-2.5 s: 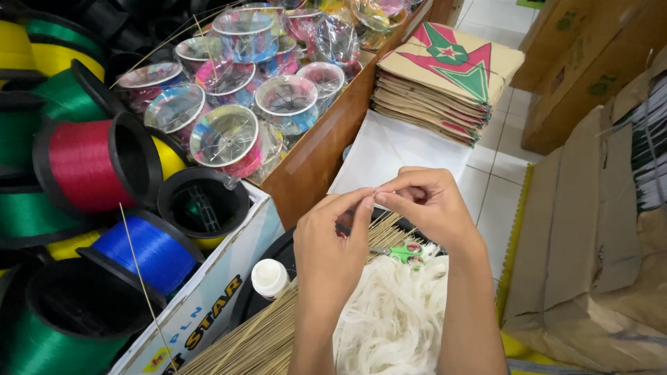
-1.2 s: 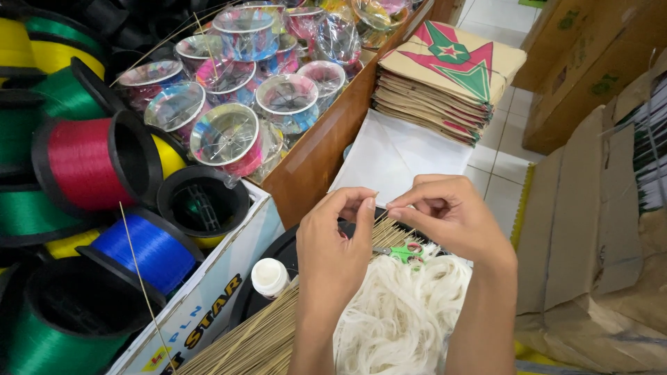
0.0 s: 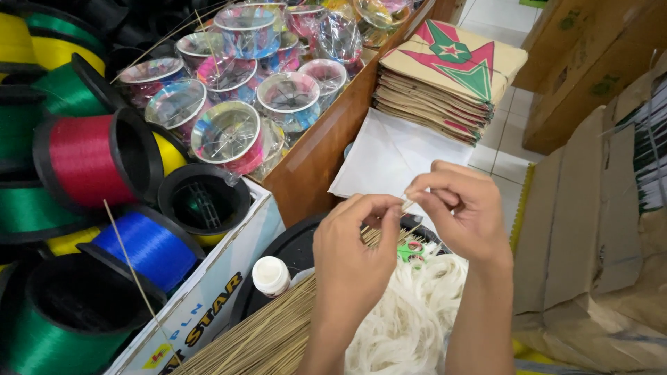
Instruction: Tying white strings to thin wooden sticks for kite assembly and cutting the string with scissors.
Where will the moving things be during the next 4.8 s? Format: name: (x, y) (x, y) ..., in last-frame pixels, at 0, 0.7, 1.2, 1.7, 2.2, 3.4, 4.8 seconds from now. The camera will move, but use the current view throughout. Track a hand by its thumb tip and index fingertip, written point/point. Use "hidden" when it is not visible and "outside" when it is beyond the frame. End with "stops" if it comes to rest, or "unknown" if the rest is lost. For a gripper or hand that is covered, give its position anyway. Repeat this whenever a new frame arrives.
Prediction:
thin white string: (406, 196) (406, 196) (394, 203) (396, 204) (382, 182) (400, 181) (375, 193)
left hand: (396, 211)/(405, 212) (392, 210)/(404, 207) (385, 202)/(392, 199) (370, 198)/(379, 195) (368, 196)/(374, 192) stops
right hand: (414, 190)/(408, 196) (415, 192)/(408, 198) (402, 206)/(400, 214) (428, 207)/(420, 219) (389, 182)/(388, 176) (416, 171)/(440, 156) (372, 216)/(357, 196)

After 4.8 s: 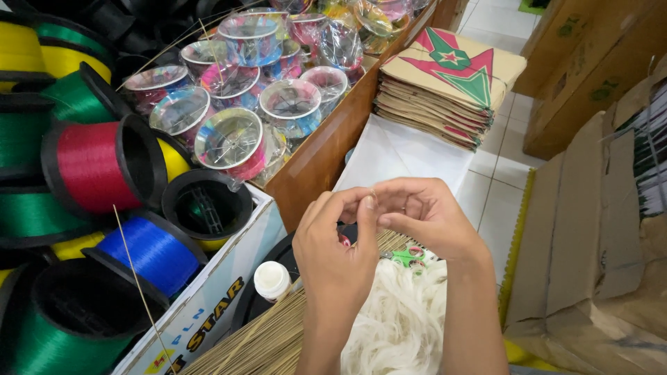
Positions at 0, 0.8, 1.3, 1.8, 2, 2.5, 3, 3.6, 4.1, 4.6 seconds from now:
thin white string: (376, 198) (393, 193) (388, 193) (403, 200) (401, 192) (406, 225) (399, 208) (388, 190) stops
left hand: (366, 201)/(374, 199) (391, 213)/(397, 214) (382, 208)/(392, 207) (392, 213)/(398, 214) (400, 214)/(405, 217) (381, 205)/(387, 199) stops
right hand: (373, 220)/(359, 200) (393, 181)/(393, 181) (387, 193)/(385, 192) (408, 197)/(404, 198) (401, 182)/(397, 186) (413, 241)/(415, 245) (410, 214)/(407, 218) (394, 189)/(416, 198) (391, 194)/(427, 206) (391, 199)/(426, 214)

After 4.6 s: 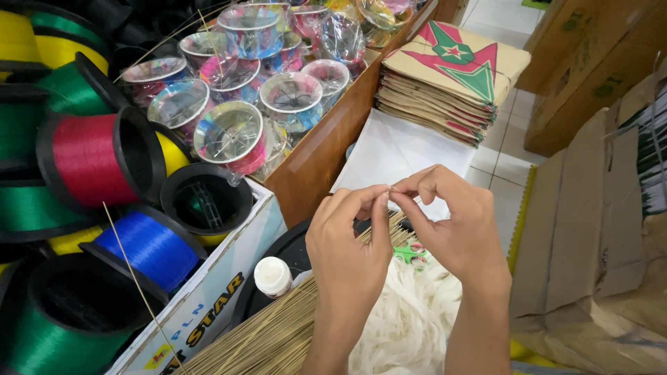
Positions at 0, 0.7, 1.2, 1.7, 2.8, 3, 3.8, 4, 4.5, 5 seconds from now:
thin white string: (391, 187) (393, 204) (404, 203) (412, 205) (410, 193) (410, 189) (424, 208) (416, 213) (417, 187) (409, 178)
left hand: (382, 198)/(390, 192) (378, 198)/(383, 193) (376, 197)/(383, 192) (381, 200)/(388, 195) (397, 205)/(404, 205) (388, 202)/(397, 200) (377, 199)/(386, 195) (376, 198)/(386, 194) (393, 204)/(399, 203) (390, 203)/(398, 205)
right hand: (395, 195)/(431, 210) (399, 209)/(401, 163) (409, 203)/(411, 208) (431, 202)/(419, 213) (422, 171)/(418, 189) (417, 183)/(429, 199) (441, 208)/(434, 221) (432, 213)/(424, 225) (462, 178)/(460, 191) (442, 146)/(437, 153)

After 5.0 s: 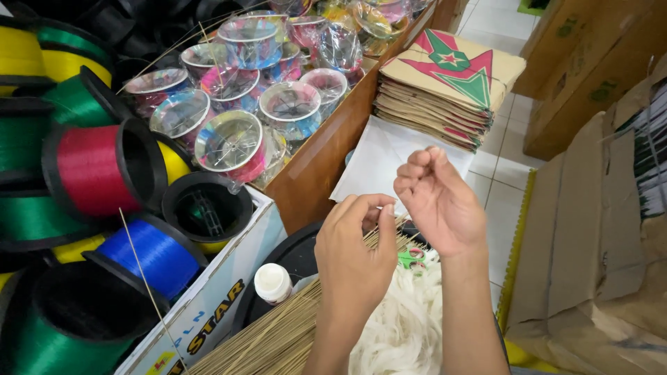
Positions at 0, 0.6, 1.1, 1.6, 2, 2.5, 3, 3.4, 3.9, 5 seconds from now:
cross-shaped wooden stick kite frame: (159, 312) (156, 315) (158, 314) (158, 314) (158, 313) (157, 311) (158, 310) (160, 310) (170, 311) (248, 326)
thin white string: (406, 184) (395, 192) (389, 196) (389, 198) (394, 199) (407, 197) (404, 214) (425, 210) (426, 199) (382, 206)
left hand: (388, 209)/(396, 210) (379, 204)/(385, 201) (381, 203)/(388, 200) (381, 203)/(386, 196) (382, 204)/(390, 198) (381, 206)/(388, 197) (379, 205)/(386, 197) (382, 206)/(389, 200) (395, 210)/(403, 207) (382, 156)/(389, 150)
right hand: (439, 152)/(433, 160) (398, 194)/(397, 187) (392, 197)/(391, 172) (395, 202)/(391, 177) (399, 201)/(399, 178) (415, 202)/(402, 192) (425, 217)/(403, 226) (452, 212)/(443, 225) (438, 199)/(450, 208) (350, 246)/(343, 246)

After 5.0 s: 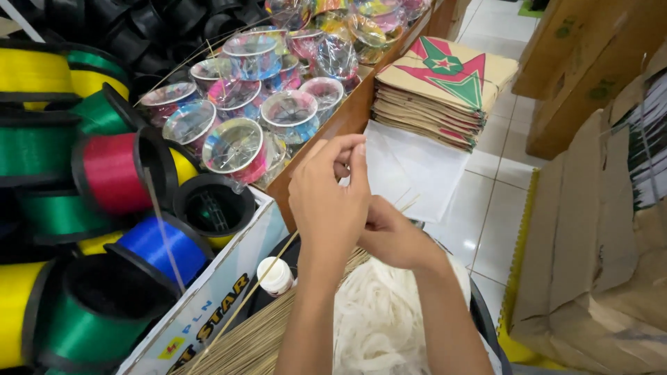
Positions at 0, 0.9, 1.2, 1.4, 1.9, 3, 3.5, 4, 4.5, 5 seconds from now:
cross-shaped wooden stick kite frame: (245, 302) (214, 325) (203, 317) (197, 306) (249, 207) (353, 291) (350, 284) (349, 276) (350, 267) (360, 269)
thin white string: (368, 198) hidden hidden hidden (328, 48) (384, 151) (385, 148) (389, 129) (406, 142) (402, 177)
left hand: (358, 149)/(366, 144) (345, 136)/(344, 124) (309, 162)/(308, 147) (292, 171)/(294, 156) (258, 178)/(267, 162) (328, 319)/(328, 314) (357, 301)/(356, 287) (352, 290)/(356, 276) (352, 281)/(356, 266) (361, 285)/(361, 271)
right hand: (339, 235)/(333, 236) (317, 199)/(307, 204) (317, 148)/(314, 158) (317, 125)/(310, 136) (331, 45)/(324, 56) (391, 153)/(381, 160) (391, 150)/(380, 161) (392, 131)/(387, 141) (418, 156)/(415, 154) (408, 202)/(402, 206)

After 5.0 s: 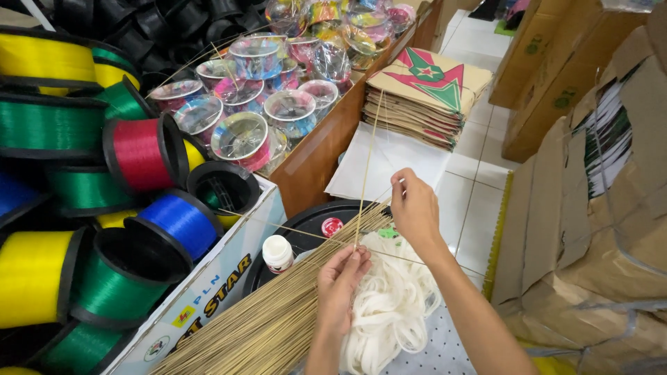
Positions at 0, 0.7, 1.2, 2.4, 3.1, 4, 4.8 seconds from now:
cross-shaped wooden stick kite frame: (356, 243) (357, 247) (356, 248) (357, 248) (356, 247) (354, 247) (331, 239)
thin white string: (394, 161) (377, 206) (361, 243) (360, 245) (359, 244) (358, 244) (368, 238)
left hand: (358, 255)/(357, 246) (359, 259)/(359, 250) (358, 260)/(358, 249) (359, 260)/(360, 247) (358, 260)/(358, 249) (358, 259)/(356, 248) (333, 252)/(338, 243)
right hand: (398, 183)/(393, 186) (380, 220)/(373, 224) (369, 250)/(365, 251) (371, 254)/(366, 250) (369, 252)/(373, 257) (368, 247)/(365, 251) (384, 236)/(383, 242)

